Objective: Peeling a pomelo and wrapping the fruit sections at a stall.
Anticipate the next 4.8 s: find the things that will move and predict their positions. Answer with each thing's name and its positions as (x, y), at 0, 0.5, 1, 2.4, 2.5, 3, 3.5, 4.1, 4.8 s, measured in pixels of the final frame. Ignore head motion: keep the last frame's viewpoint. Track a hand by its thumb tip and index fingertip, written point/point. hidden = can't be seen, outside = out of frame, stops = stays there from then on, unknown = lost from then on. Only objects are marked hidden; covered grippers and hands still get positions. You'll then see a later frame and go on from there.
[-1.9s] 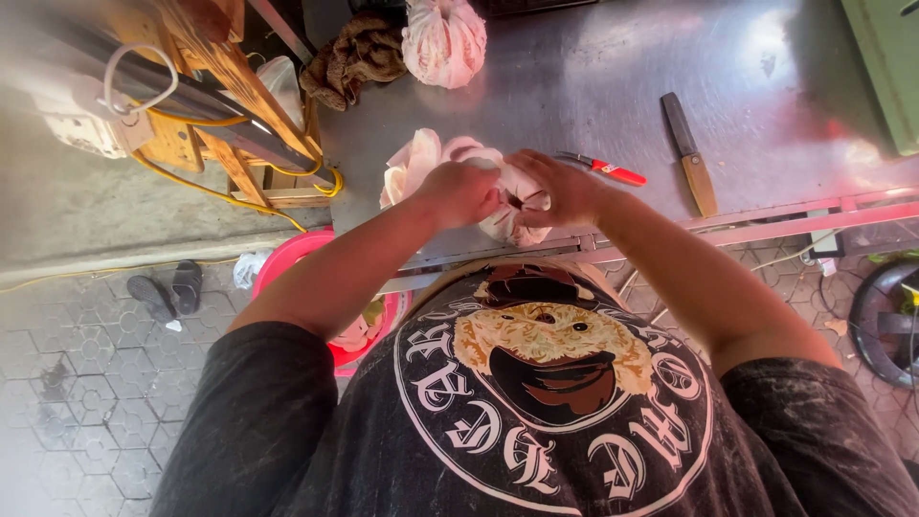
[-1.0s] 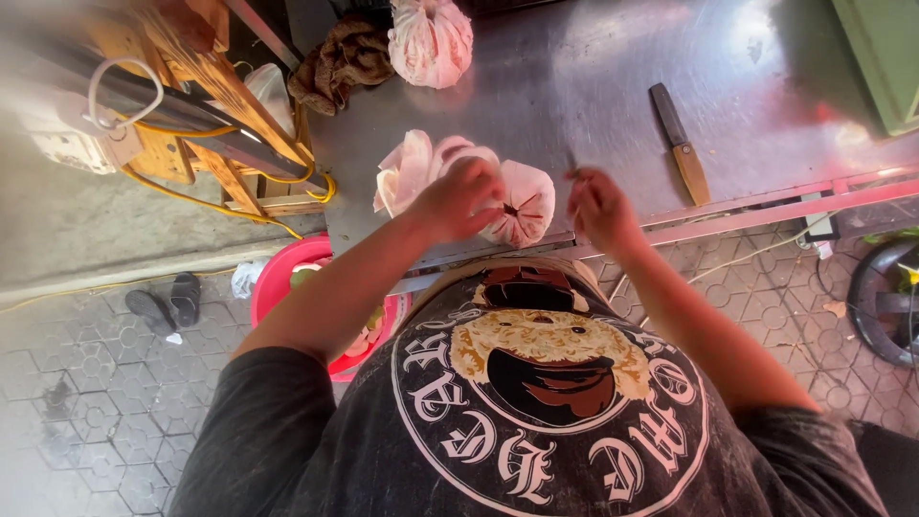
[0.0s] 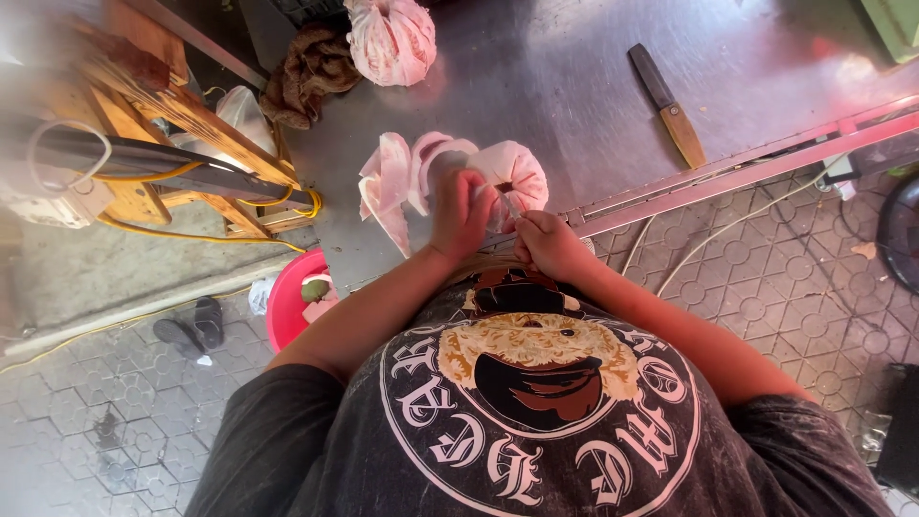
peeled pomelo: (508, 184) (508, 185) (510, 189) (507, 193) (505, 193) (506, 193) (500, 202) (535, 211) (514, 212)
small red-handled knife: (520, 215) (508, 214) (579, 161) (574, 154) stops
curved strip of pomelo pith: hidden hidden hidden (485, 181) (481, 186) (467, 168) (479, 177) (478, 178) (438, 216)
left hand: (488, 192)/(479, 186) (486, 191)/(479, 189) (495, 199)/(493, 179) (488, 193)/(476, 171) (494, 192)/(479, 175) (469, 169)/(461, 173) (493, 180)/(485, 176) (478, 186)/(474, 175) (448, 208)/(430, 174)
right hand: (521, 223)/(509, 235) (510, 225)/(504, 240) (581, 168)/(583, 164) (499, 229)/(514, 153) (490, 222)/(512, 145) (497, 228)/(510, 150) (481, 235)/(502, 149) (529, 243)/(541, 186) (516, 243)/(531, 169)

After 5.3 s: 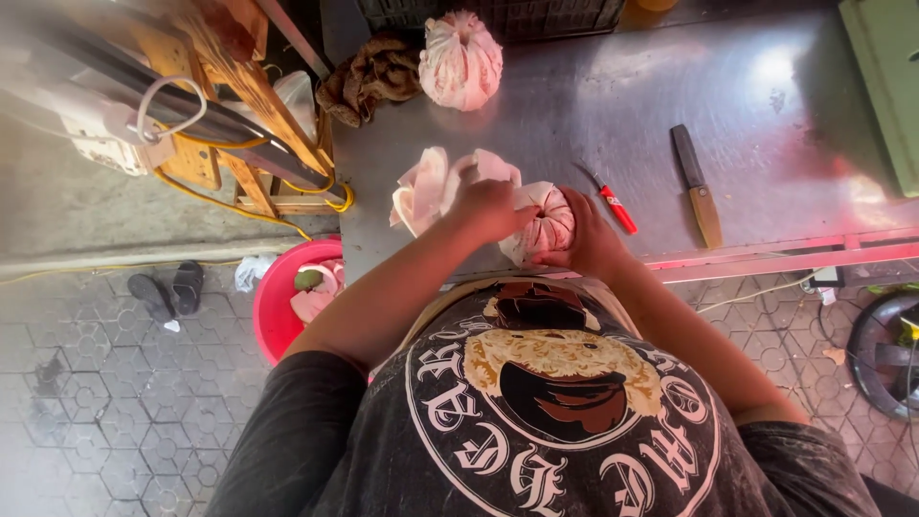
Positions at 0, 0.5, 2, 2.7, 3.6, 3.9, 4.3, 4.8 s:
peeled pomelo: (537, 225) (536, 226) (566, 241) (530, 223) (539, 233) (521, 234) (608, 261) (603, 255)
long strip of pomelo pith: hidden (515, 203) (474, 222) (471, 261) (471, 261) (471, 261) (471, 261) hidden
wide strip of pomelo pith: hidden hidden hidden hidden (518, 207) (504, 193) (491, 210) (489, 193)
left hand: (539, 220)/(513, 197) (516, 202)/(512, 194) (477, 196)/(469, 186) (540, 216)/(509, 181) (523, 200)/(511, 189) (510, 183)/(488, 183) (484, 192)/(480, 186) (559, 269)/(555, 216)
right hand: (537, 260)/(566, 186) (526, 257)/(555, 183) (564, 273)/(608, 212) (522, 252)/(551, 185) (535, 259)/(549, 187) (506, 258)/(533, 182) (601, 295)/(639, 234) (594, 280)/(633, 225)

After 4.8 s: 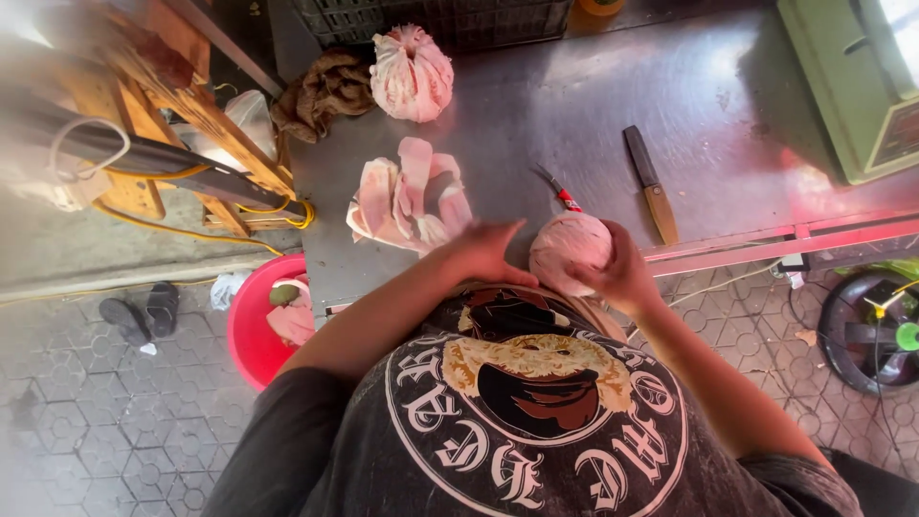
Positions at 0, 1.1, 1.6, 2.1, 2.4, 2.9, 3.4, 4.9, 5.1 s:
peeled pomelo: (572, 253) (534, 243) (535, 245) (534, 245) (535, 243) (537, 241) (538, 242) (534, 223) (541, 225)
small red-handled knife: (566, 197) (580, 231) (575, 258) (566, 257) (560, 250) (570, 246) (563, 242) (559, 180) (599, 241)
left hand: (529, 270)/(522, 217) (524, 281)/(530, 203) (509, 272)/(540, 200) (518, 276)/(539, 192) (520, 275)/(534, 188) (518, 275)/(530, 182) (519, 276)/(528, 188) (533, 275)/(513, 188) (539, 270)/(515, 187)
right hand: (565, 278)/(599, 221) (585, 232)/(578, 210) (575, 263)/(557, 230) (560, 266)/(546, 233) (560, 260)/(555, 233) (570, 254)/(548, 222) (559, 250)/(549, 225) (561, 197)/(551, 176) (599, 247)/(593, 214)

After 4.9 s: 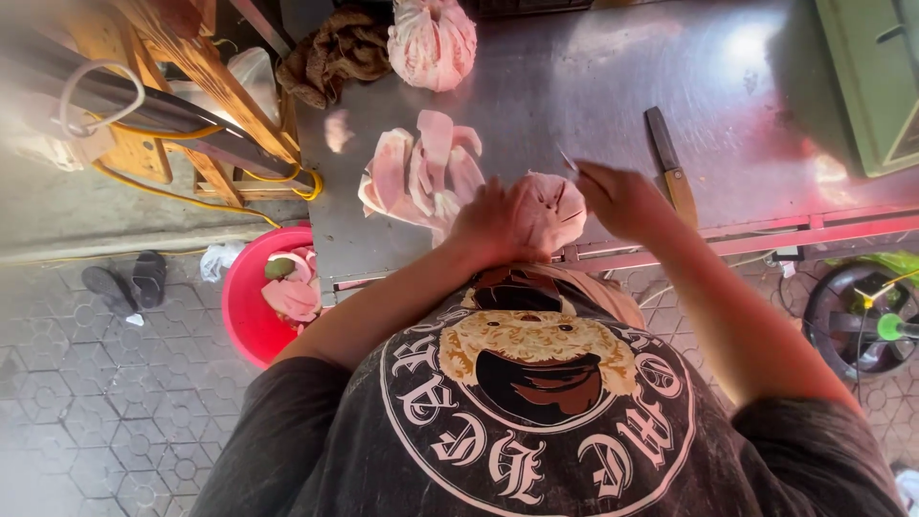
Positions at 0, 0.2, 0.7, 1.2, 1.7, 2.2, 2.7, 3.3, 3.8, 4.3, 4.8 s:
peeled pomelo: (547, 211) (553, 214) (555, 220) (554, 222) (553, 225) (552, 221) (552, 223) (533, 227) (533, 227) (549, 215) (549, 226)
small red-handled knife: (574, 168) (611, 233) (598, 232) (595, 234) (588, 236) (575, 230) (631, 187) (465, 176) (508, 144) (596, 240) (585, 236)
small scrap of pomelo pith: (337, 131) (337, 131) (337, 131) (337, 131) (337, 131) (337, 131) (337, 131) (292, 140) (395, 142) hidden hidden
tiny bit of pomelo pith: hidden hidden hidden hidden hidden (568, 212) (627, 168) hidden hidden hidden hidden
left hand: (542, 264)/(527, 174) (548, 259)/(528, 174) (544, 256)/(554, 176) (540, 264)/(559, 183) (540, 264)/(559, 184) (543, 258)/(548, 180) (547, 264)/(548, 178) (352, 108)/(304, 120) (427, 143)/(405, 101) (538, 259)/(562, 171) (533, 256)/(566, 186)
right hand: (576, 185)/(566, 164) (611, 239)/(606, 204) (599, 240)/(578, 207) (595, 242)/(571, 211) (585, 244)/(562, 213) (574, 232)/(572, 207) (632, 185)/(630, 167) (469, 185)/(462, 154) (500, 169)/(515, 154) (592, 247)/(591, 215) (588, 244)/(565, 215)

